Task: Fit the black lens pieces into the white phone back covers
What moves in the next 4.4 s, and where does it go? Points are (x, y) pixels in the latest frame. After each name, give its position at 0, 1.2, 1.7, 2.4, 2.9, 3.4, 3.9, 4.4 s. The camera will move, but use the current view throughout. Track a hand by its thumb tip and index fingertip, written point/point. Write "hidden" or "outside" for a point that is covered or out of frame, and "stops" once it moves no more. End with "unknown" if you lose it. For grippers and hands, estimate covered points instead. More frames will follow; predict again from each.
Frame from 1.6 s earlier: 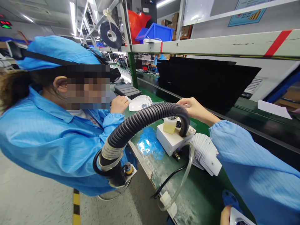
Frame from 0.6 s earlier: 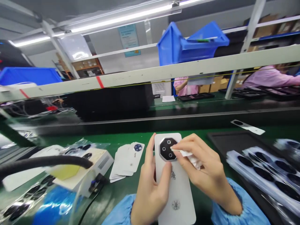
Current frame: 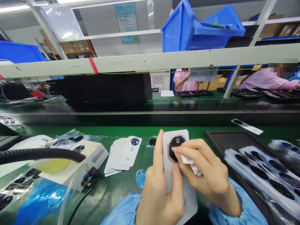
white phone back cover: (180, 178) (177, 183) (178, 185) (180, 189) (180, 190) (179, 192) (178, 189) (178, 187)
small white wiping cloth: (189, 162) (184, 163) (201, 164) (216, 170) (218, 172) (218, 174) (192, 174) (204, 172)
left hand: (175, 163)/(158, 135) (169, 159)/(148, 132) (176, 161)/(153, 133) (176, 165)/(154, 135) (178, 163)/(155, 136) (178, 165)/(152, 136) (173, 165)/(149, 138) (175, 164)/(148, 134)
right hand: (181, 158)/(173, 153) (183, 160)/(173, 156) (192, 163)/(185, 162) (201, 165)/(198, 166) (202, 167)/(198, 167) (200, 169)/(197, 169) (195, 168)/(178, 166) (194, 167)/(186, 167)

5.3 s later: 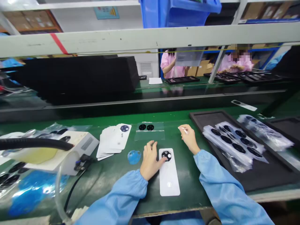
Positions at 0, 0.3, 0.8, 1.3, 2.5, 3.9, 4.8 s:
black lens piece: (150, 128) (150, 128) (150, 125) (151, 125) (163, 149) (166, 153) (167, 153)
small white wiping cloth: (184, 130) (177, 134) (172, 130) (164, 127) (179, 148) (178, 150) (177, 153)
clear plastic sheet: (150, 131) (150, 131) (150, 131) (157, 126) (150, 130) stops
left hand: (163, 155)/(159, 142) (152, 126)/(150, 123) (150, 126)/(148, 124) (153, 126)/(150, 123) (163, 156)/(164, 144) (166, 160)/(167, 146) (167, 160)/(167, 146)
right hand: (178, 127)/(178, 129) (172, 131)/(173, 132) (167, 129)/(167, 129) (159, 126)/(159, 124) (174, 147)/(172, 148) (173, 149)/(171, 149) (173, 151)/(171, 152)

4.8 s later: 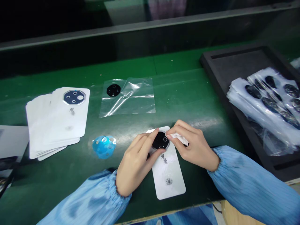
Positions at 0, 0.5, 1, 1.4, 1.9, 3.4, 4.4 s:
white phone back cover: (167, 165) (167, 165) (167, 165) (167, 165) (167, 165) (167, 165) (163, 47)
black lens piece: (161, 141) (160, 140) (160, 140) (161, 140) (161, 140) (159, 140) (157, 33)
small white wiping cloth: (180, 139) (183, 138) (181, 139) (181, 139) (181, 139) hidden (192, 112)
left hand: (162, 149)/(160, 129) (161, 149)/(160, 129) (161, 149)/(161, 129) (160, 148)/(161, 129) (160, 147)/(161, 129) (164, 155)/(156, 127) (165, 34)/(157, 30)
right hand: (172, 135)/(168, 137) (181, 139)/(177, 142) (180, 140)/(176, 143) (181, 140)/(175, 143) (181, 140)/(175, 143) (170, 158)/(163, 159) (194, 107)/(189, 105)

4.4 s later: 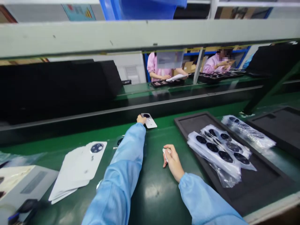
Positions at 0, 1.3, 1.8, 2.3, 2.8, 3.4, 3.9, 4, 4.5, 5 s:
white phone back cover: (149, 121) (165, 122) stops
white phone back cover: (90, 161) (123, 192) (142, 204) stops
black lens piece: (147, 116) (163, 119) stops
small white wiping cloth: (165, 154) (163, 160) hidden hidden hidden hidden hidden hidden hidden hidden
blue protective film: (97, 148) (123, 167) (141, 180) stops
left hand: (151, 114)/(148, 112) (118, 180)/(109, 160) (139, 176)/(141, 172) (139, 172)/(143, 171) (139, 170)/(141, 173) (139, 173)/(141, 175) (140, 173)/(141, 172) (138, 173)/(141, 172) (140, 170)/(141, 173) (140, 174)/(140, 177)
right hand: (164, 150)/(164, 149) (155, 163)/(157, 153) (143, 198)/(144, 171) stops

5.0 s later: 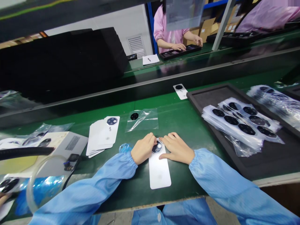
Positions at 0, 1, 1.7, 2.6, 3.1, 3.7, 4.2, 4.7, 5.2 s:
small white wiping cloth: hidden hidden (167, 141) (161, 119) (159, 109) (159, 145) (157, 148) (160, 144) (160, 150)
blue protective film: (157, 146) (125, 150) (127, 151) stops
left hand: (154, 142)/(155, 145) (123, 149)/(120, 146) (134, 115)/(132, 113) (136, 116)/(133, 113) (136, 117)/(131, 116) (160, 162)/(155, 137) (160, 160)/(154, 137) stops
right hand: (158, 159)/(158, 140) (159, 157)/(158, 140) (161, 151)/(160, 136) (148, 121)/(150, 113) (153, 111)/(155, 107) (159, 144)/(155, 146) (159, 147)/(153, 148) (159, 145)/(154, 147) (163, 150)/(155, 152)

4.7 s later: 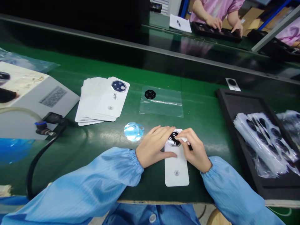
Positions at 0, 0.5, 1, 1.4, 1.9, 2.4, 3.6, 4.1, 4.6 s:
black lens piece: (150, 94) (150, 94) (150, 94) (150, 94) (150, 94) (150, 94) (154, 92) (142, 85) (163, 112)
small white wiping cloth: (184, 140) (180, 146) (182, 145) (181, 146) (176, 142) (179, 141) (180, 108) (182, 107) (202, 128)
clear plastic sheet: (162, 103) (162, 103) (162, 103) (162, 103) (162, 103) (162, 103) (166, 101) (163, 101) (172, 102)
left hand: (178, 158)/(177, 129) (178, 156)/(177, 129) (177, 157)/(176, 129) (178, 157)/(176, 129) (177, 157)/(176, 130) (178, 159)/(177, 130) (156, 95)/(152, 90) (148, 86)/(145, 80) (161, 110)/(161, 101)
right hand: (181, 141)/(175, 141) (183, 147)/(175, 146) (183, 145)/(176, 145) (183, 146)/(175, 146) (178, 141)/(170, 141) (180, 137)/(174, 140) (172, 105)/(172, 105) (176, 102)/(175, 103) (196, 125)/(192, 125)

